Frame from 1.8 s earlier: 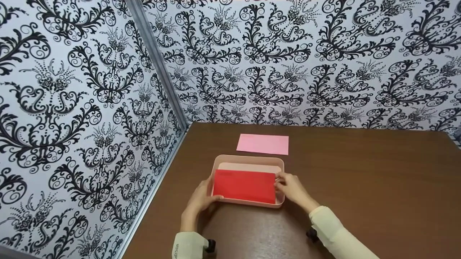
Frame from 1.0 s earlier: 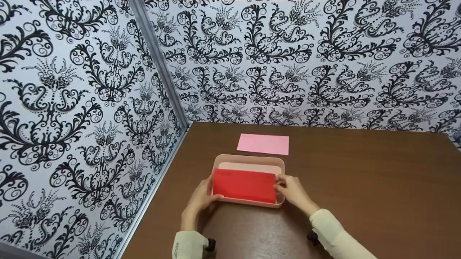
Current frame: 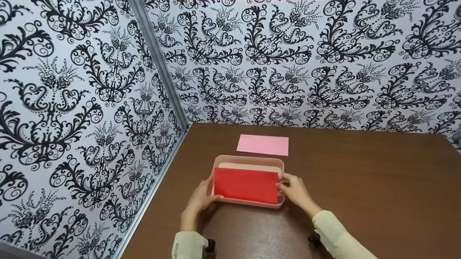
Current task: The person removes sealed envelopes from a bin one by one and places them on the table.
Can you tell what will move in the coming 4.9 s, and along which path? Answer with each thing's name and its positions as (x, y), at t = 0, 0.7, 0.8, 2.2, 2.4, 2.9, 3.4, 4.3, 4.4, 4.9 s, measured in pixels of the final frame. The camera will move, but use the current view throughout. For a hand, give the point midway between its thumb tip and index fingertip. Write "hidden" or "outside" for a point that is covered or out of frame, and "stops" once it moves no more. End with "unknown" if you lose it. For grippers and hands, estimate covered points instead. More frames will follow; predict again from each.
red envelope: (246, 186) (248, 184) (249, 184) (257, 177) (258, 177) (261, 175) (265, 174) (277, 172) (278, 171) (285, 170)
right hand: (278, 186) (280, 184) (281, 184) (290, 180) (290, 180) (294, 180) (298, 179) (310, 178) (311, 178) (316, 177)

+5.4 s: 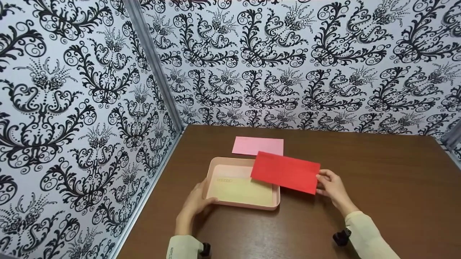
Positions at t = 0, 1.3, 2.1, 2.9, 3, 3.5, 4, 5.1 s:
red envelope: (285, 173) (302, 168) (314, 167) (318, 168) (318, 168) (320, 168) (318, 168) (317, 161)
right hand: (317, 176) (333, 173) (347, 172) (352, 172) (351, 172) (345, 173) (337, 176) (321, 178)

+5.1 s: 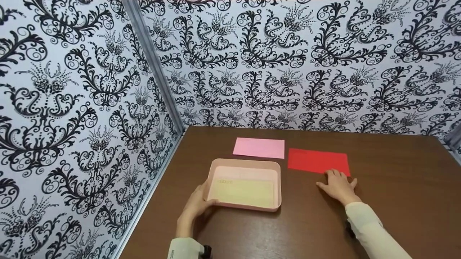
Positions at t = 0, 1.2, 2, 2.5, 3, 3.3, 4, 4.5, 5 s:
red envelope: (318, 162) (314, 154) stops
right hand: (322, 179) (315, 170) (312, 167) (309, 168) (301, 168) (297, 167) (286, 167) (279, 169) (274, 172)

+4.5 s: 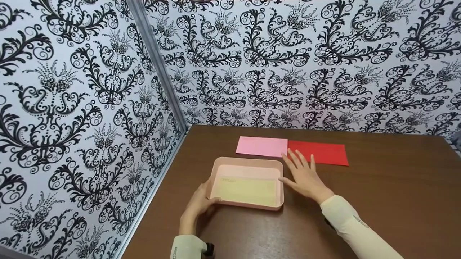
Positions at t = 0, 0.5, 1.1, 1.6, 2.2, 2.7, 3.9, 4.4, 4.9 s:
right hand: (282, 168) (277, 170) (273, 174) (270, 180) (270, 187) (270, 188) (272, 179) stops

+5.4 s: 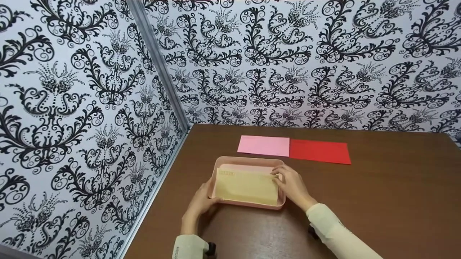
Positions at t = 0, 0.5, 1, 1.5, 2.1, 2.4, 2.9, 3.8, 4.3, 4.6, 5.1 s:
tan envelope: (247, 186) (247, 186) (246, 187) (245, 188) (248, 181) (250, 178) (254, 177) (260, 173) (265, 171) (268, 169) (272, 166)
right hand: (273, 179) (273, 181) (274, 189) (276, 192) (278, 183) (280, 181) (285, 182) (291, 182) (294, 180) (296, 177) (301, 175)

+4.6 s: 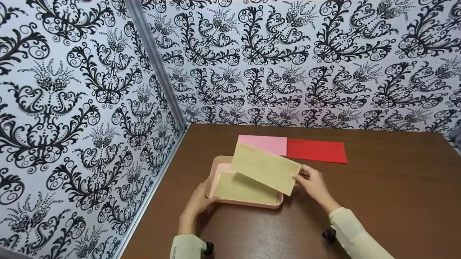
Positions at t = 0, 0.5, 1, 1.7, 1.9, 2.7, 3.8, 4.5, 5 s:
tan envelope: (266, 168) (269, 165) (276, 162) (283, 162) (285, 161) (291, 161) (300, 163) (305, 162) (309, 163)
right hand: (294, 176) (299, 174) (304, 171) (311, 173) (313, 173) (318, 173) (328, 174) (332, 174) (336, 175)

